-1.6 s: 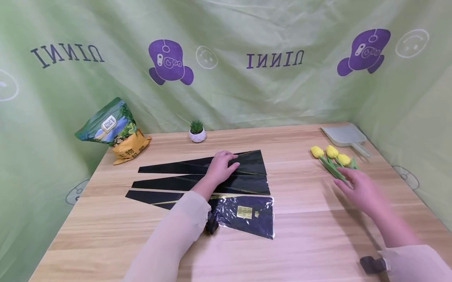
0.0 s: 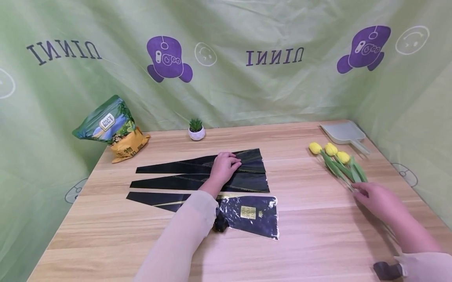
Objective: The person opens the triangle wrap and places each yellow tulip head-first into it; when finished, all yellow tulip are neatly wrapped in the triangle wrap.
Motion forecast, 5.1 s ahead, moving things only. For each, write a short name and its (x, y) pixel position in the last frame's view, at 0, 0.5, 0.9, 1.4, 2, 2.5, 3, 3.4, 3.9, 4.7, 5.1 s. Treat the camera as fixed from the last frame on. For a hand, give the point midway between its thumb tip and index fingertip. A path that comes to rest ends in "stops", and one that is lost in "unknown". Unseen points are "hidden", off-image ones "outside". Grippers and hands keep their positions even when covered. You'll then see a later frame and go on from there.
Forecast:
yellow tulip with green stem: (346, 183) (334, 163) (325, 138) (326, 130) (322, 128) (307, 136) (291, 145) (280, 148) (276, 149) stops
right hand: (356, 191) (342, 175) (327, 156) (316, 139) (307, 135) (294, 142) (279, 150) (268, 153) (265, 154) (261, 155) (265, 153)

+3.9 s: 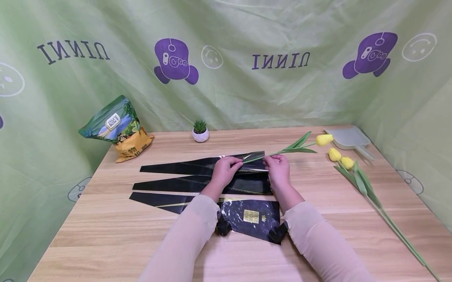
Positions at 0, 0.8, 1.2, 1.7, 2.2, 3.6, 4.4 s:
yellow tulip with green stem: (280, 152) (279, 152) (279, 152) (278, 153) (278, 153) (254, 159) (251, 158)
right hand: (269, 157) (265, 158) (269, 156) (291, 150) (303, 146) (276, 155) (281, 152)

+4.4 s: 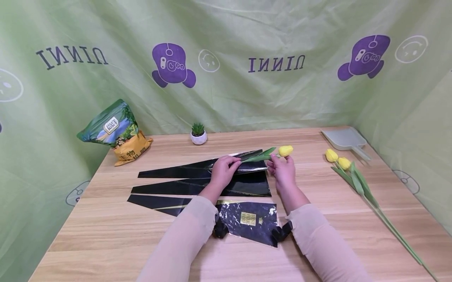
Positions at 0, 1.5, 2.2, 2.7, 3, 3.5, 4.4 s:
yellow tulip with green stem: (249, 160) (244, 162) (243, 163) (244, 163) (245, 163) (244, 163) (214, 164)
right hand: (278, 154) (278, 156) (264, 161) (263, 162) (260, 163) (258, 163) (275, 161)

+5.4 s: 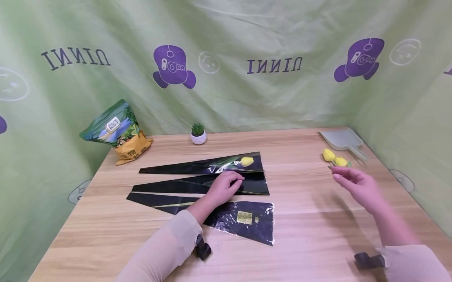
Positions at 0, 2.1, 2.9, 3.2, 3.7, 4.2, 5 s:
yellow tulip with green stem: (349, 168) (378, 190) (347, 152) (329, 149) (321, 149) (318, 148) (303, 154)
right hand: (334, 174) (387, 193) (347, 153) (325, 151) (318, 148) (317, 146) (300, 154)

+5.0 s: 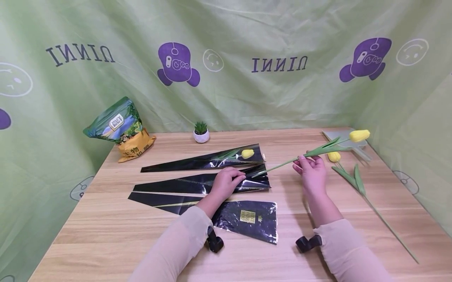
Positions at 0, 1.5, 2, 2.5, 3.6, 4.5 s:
yellow tulip with green stem: (307, 154) (270, 166) (270, 167) (268, 167) (263, 169) (251, 172)
right hand: (304, 154) (268, 169) (273, 167) (290, 161) (287, 163) (278, 167)

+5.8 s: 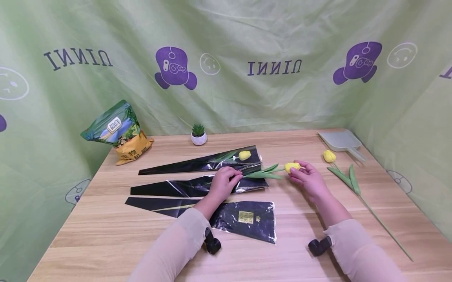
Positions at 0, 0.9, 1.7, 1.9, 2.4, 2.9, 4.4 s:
right hand: (293, 166) (275, 176) (263, 178) (262, 179) (260, 179) (267, 175) (351, 185)

